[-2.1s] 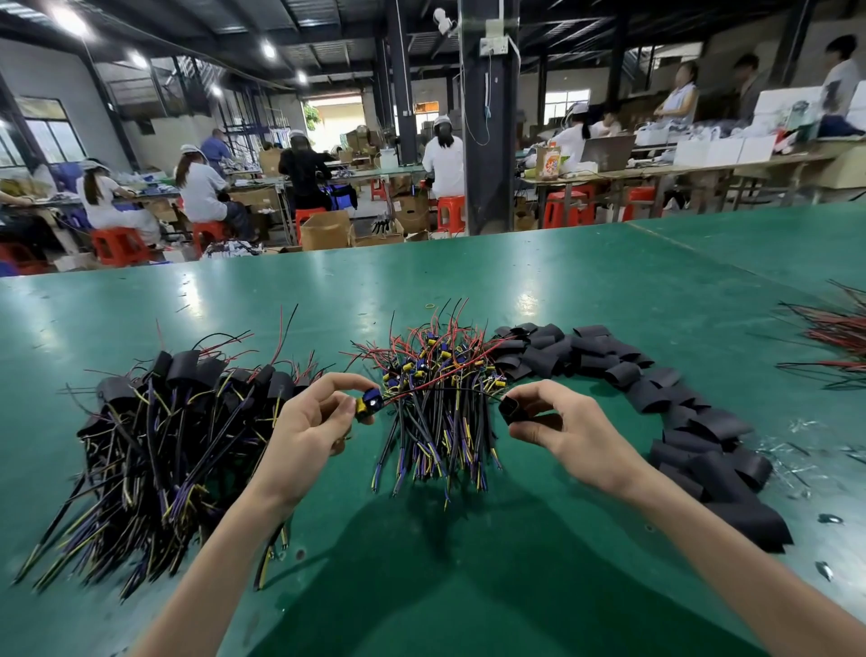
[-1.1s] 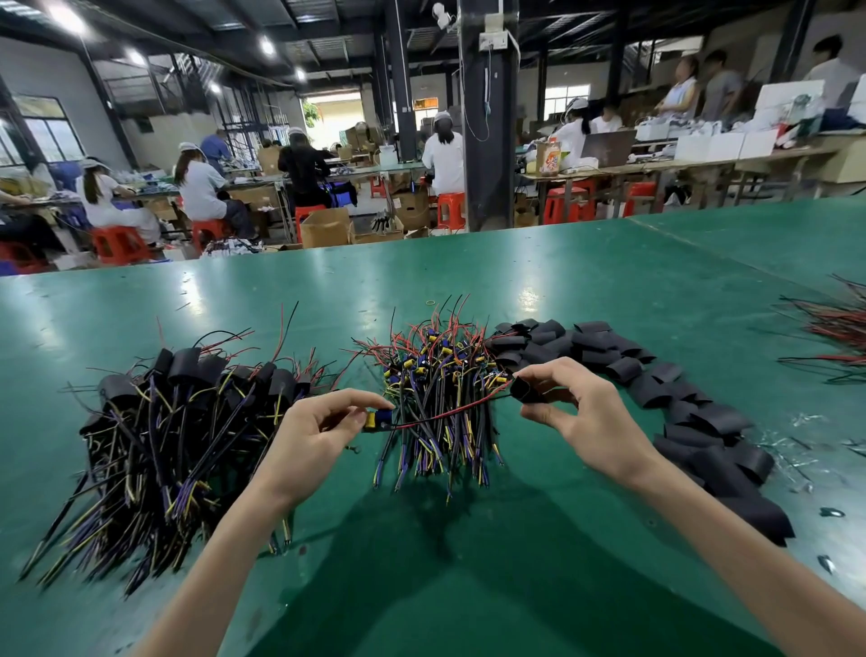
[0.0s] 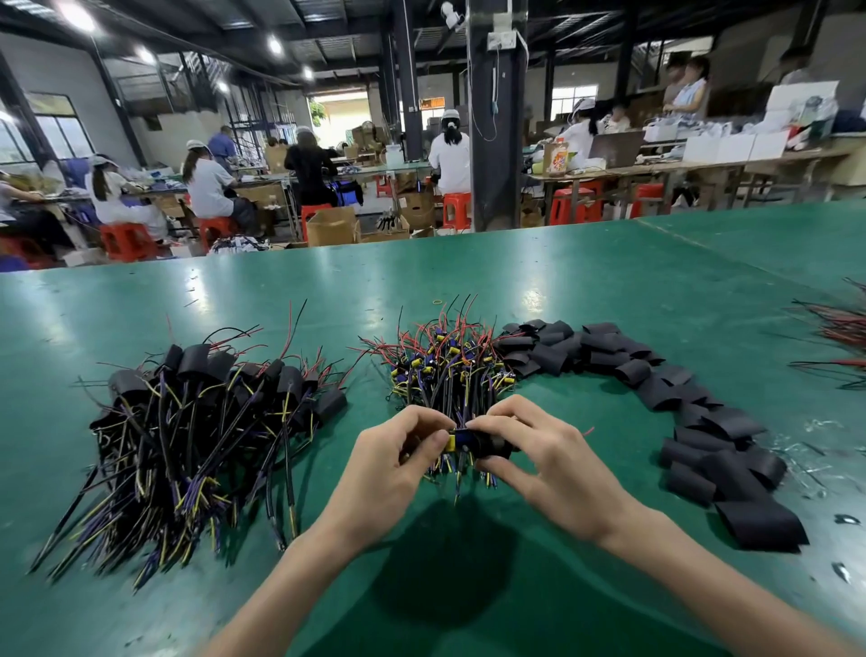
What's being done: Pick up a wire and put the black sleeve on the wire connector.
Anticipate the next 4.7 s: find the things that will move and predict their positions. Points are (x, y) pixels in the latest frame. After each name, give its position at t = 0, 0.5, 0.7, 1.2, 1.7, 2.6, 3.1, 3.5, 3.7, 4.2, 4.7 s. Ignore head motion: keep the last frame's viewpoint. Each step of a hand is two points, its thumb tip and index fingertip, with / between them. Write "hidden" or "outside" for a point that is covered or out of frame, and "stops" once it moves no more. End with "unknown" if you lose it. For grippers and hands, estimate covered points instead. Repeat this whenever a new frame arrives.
wire with connector board: (455, 442) (460, 448) (458, 453) (454, 449) (456, 458) (267, 337) hidden hidden hidden hidden hidden
black sleeve: (484, 443) (488, 445) (485, 450) (479, 455) (481, 459) (278, 331) hidden hidden hidden hidden hidden
left hand: (443, 436)/(453, 433) (451, 445)/(462, 441) (454, 447)/(464, 445) (446, 440)/(455, 436) (455, 451)/(454, 452) (251, 357)/(260, 343) (266, 411)/(258, 390) (505, 414)/(411, 377) (495, 413)/(426, 372) (477, 426)/(420, 401) (409, 398)/(392, 398)
right hand: (480, 460)/(467, 425) (478, 461)/(471, 423) (474, 469)/(467, 429) (462, 475)/(467, 431) (460, 480)/(466, 447) (521, 420)/(528, 382) (531, 425)/(537, 399) (527, 421)/(531, 402) (530, 423)/(532, 405) (530, 423)/(533, 411) (553, 374)/(561, 368)

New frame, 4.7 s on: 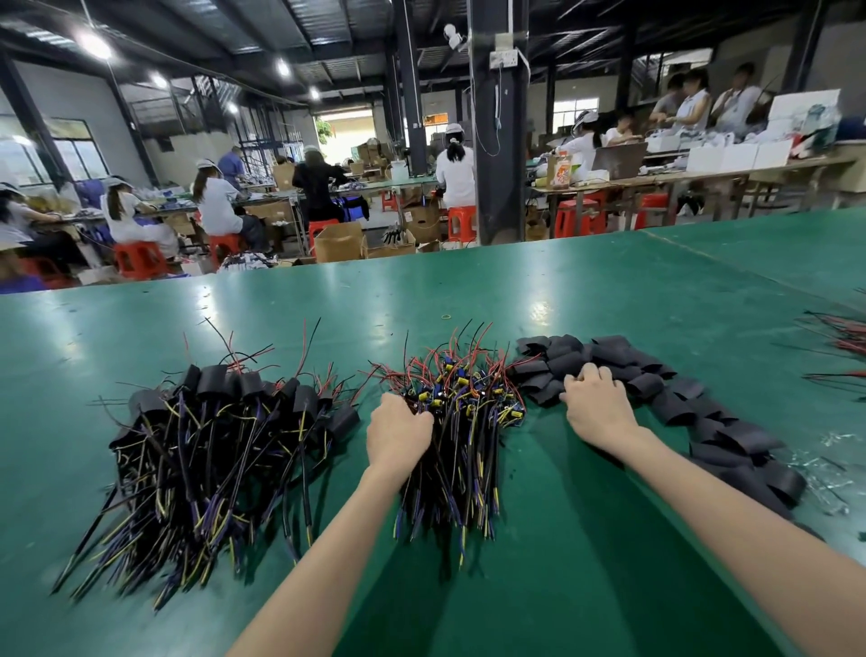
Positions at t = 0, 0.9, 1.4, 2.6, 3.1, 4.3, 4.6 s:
wire with connector board: hidden (420, 402) (393, 405) (389, 404) (391, 408) (468, 442) (469, 441)
black sleeve: hidden (559, 407) (559, 409) (544, 417) (538, 419) (502, 452) (504, 449)
left hand: (422, 415)/(404, 415) (429, 410)/(422, 396) (404, 401)/(407, 410) (397, 397)/(404, 419) (405, 401)/(407, 421) (475, 447)/(471, 435) (475, 447)/(476, 430)
right hand: (564, 389)/(572, 383) (556, 426)/(555, 399) (571, 434)/(553, 399) (573, 432)/(535, 400) (558, 436)/(527, 401) (500, 470)/(486, 430) (499, 466)/(485, 429)

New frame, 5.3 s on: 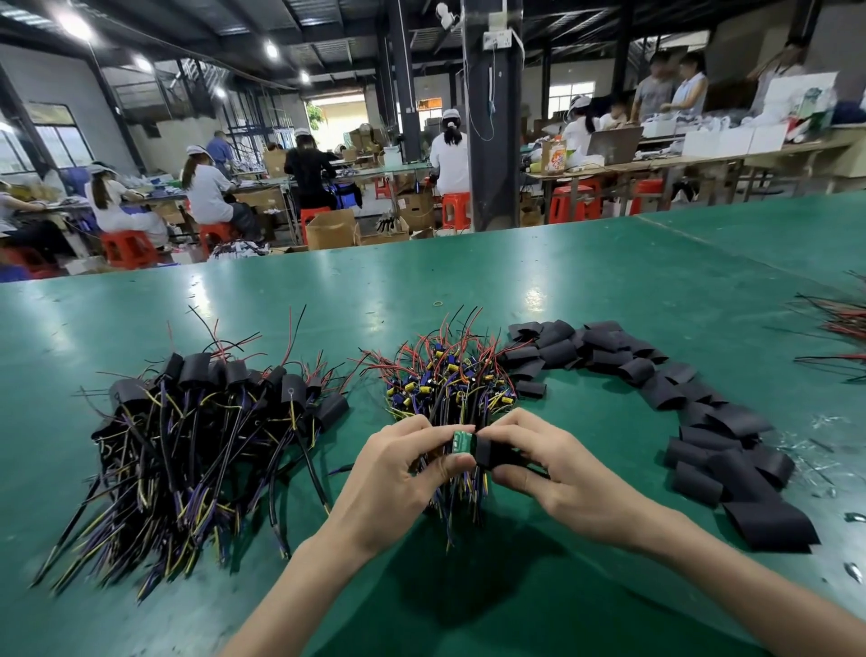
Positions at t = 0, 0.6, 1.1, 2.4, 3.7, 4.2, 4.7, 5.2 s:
wire with connector board: (461, 443) (464, 447) (436, 415) hidden hidden hidden hidden hidden
black sleeve: (497, 452) (488, 451) (456, 414) (283, 389) stops
wire with connector board: hidden hidden hidden hidden hidden hidden (455, 315) (391, 432)
black sleeve: hidden hidden hidden hidden hidden (515, 409) (539, 396) (534, 398)
left hand: (470, 451)/(477, 418) (464, 444)/(450, 458) (448, 414)/(444, 410) (299, 420)/(284, 411) (449, 443)/(453, 420) (439, 393)/(428, 397) (395, 336)/(415, 314) (402, 445)/(392, 422)
right hand: (487, 467)/(469, 441) (487, 468)/(469, 427) (484, 456)/(481, 386) (558, 357)/(534, 346) (559, 358)/(549, 346) (512, 431)/(505, 394) (525, 411)/(535, 373) (521, 415)/(531, 374)

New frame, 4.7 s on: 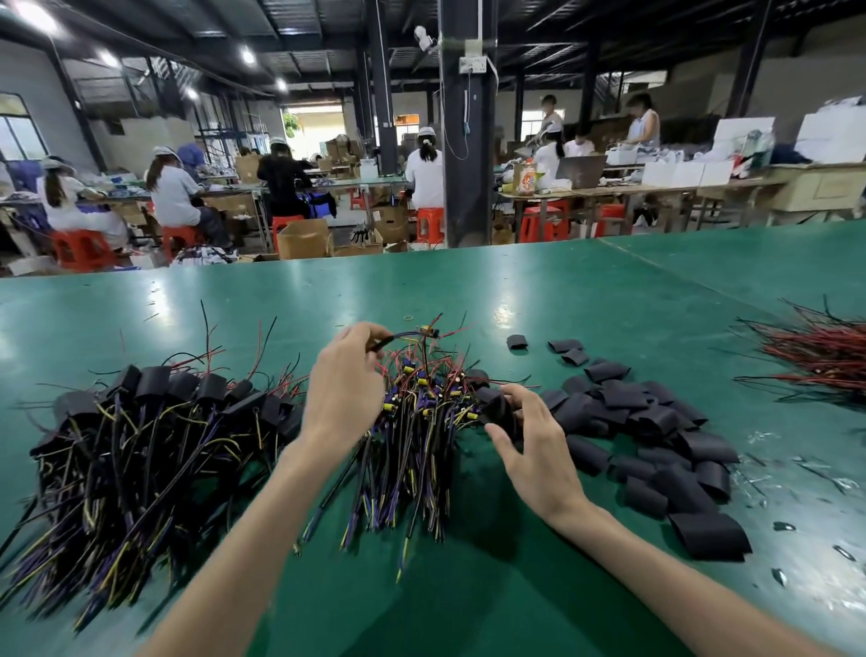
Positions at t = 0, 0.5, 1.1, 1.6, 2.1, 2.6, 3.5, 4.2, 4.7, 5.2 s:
wire with connector board: (422, 332) (356, 448) (370, 399) (363, 410) (378, 422) (379, 429) (419, 450) (414, 459) (419, 454) (422, 458)
black sleeve: (502, 412) (497, 414) (497, 407) (496, 411) (501, 415) (485, 422) (446, 456) (445, 465) stops
left hand: (362, 352)/(383, 330) (366, 460)/(357, 438) (366, 412)/(380, 388) (349, 422)/(368, 403) (362, 435)/(384, 415) (378, 443)/(390, 414) (413, 450)/(418, 451) (418, 462)/(416, 448) (412, 456)/(409, 452) (420, 464)/(417, 457)
right hand: (488, 426)/(498, 389) (485, 430)/(495, 390) (487, 425)/(502, 385) (496, 429)/(500, 379) (495, 429)/(503, 379) (485, 441)/(476, 383) (451, 472)/(427, 420) (444, 482)/(422, 432) (448, 471)/(432, 424) (448, 476)/(430, 430)

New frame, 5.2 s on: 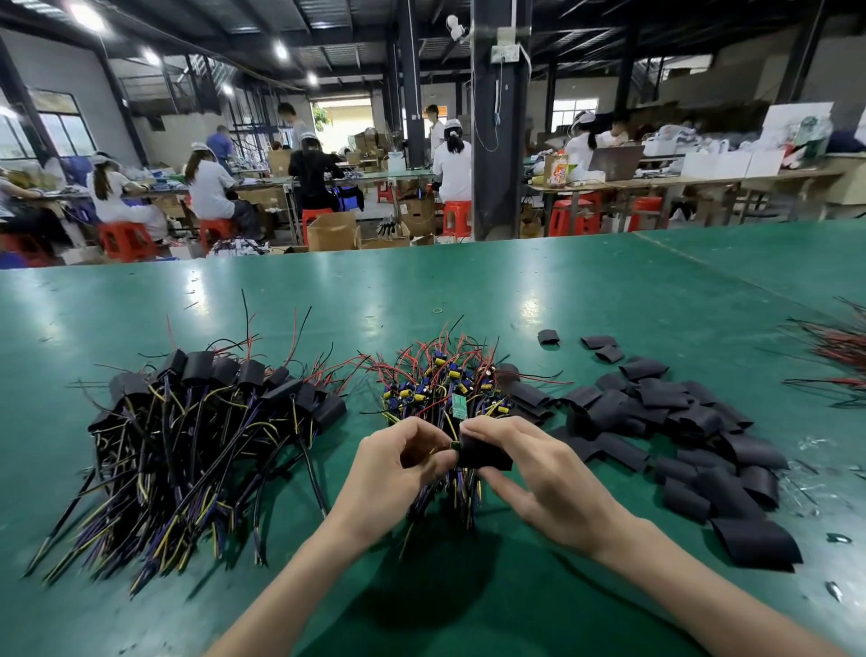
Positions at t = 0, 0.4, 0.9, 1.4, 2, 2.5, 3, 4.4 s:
wire with connector board: (456, 448) (453, 453) (452, 452) (447, 454) (297, 334) hidden hidden hidden
black sleeve: (484, 452) (482, 457) (480, 459) (474, 461) (308, 326) (233, 371) hidden hidden
left hand: (454, 454)/(451, 447) (456, 458)/(461, 459) (453, 460)/(464, 457) (451, 459)/(452, 460) (273, 351)/(266, 342) (232, 394)/(215, 390) (359, 409)/(358, 398) (375, 419)/(351, 386)
right hand: (481, 467)/(464, 420) (479, 474)/(460, 425) (476, 476)/(458, 428) (470, 474)/(450, 426) (493, 435)/(493, 396) (454, 458)/(441, 431) (446, 446)/(437, 425) (443, 511)/(392, 507)

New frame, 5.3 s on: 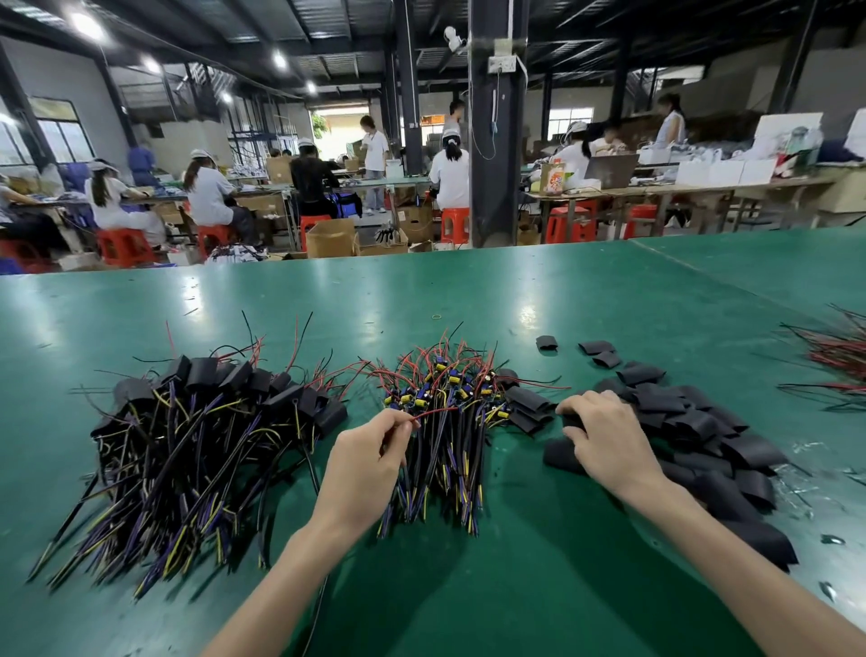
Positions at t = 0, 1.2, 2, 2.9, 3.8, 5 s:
wire with connector board: (401, 425) (429, 444) (436, 448) (451, 459) (460, 442) (459, 462)
black sleeve: hidden (525, 465) (505, 442) (505, 448) (497, 443) (478, 460)
left hand: (406, 423)/(416, 433) (435, 443)/(445, 448) (447, 448)/(455, 449) (473, 481)/(468, 418) (450, 447)/(451, 440) (453, 458)/(453, 463)
right hand: (567, 425)/(558, 407) (511, 462)/(508, 445) (492, 450)/(487, 428) (496, 444)/(494, 443) (490, 464)/(488, 427) (477, 473)/(498, 456)

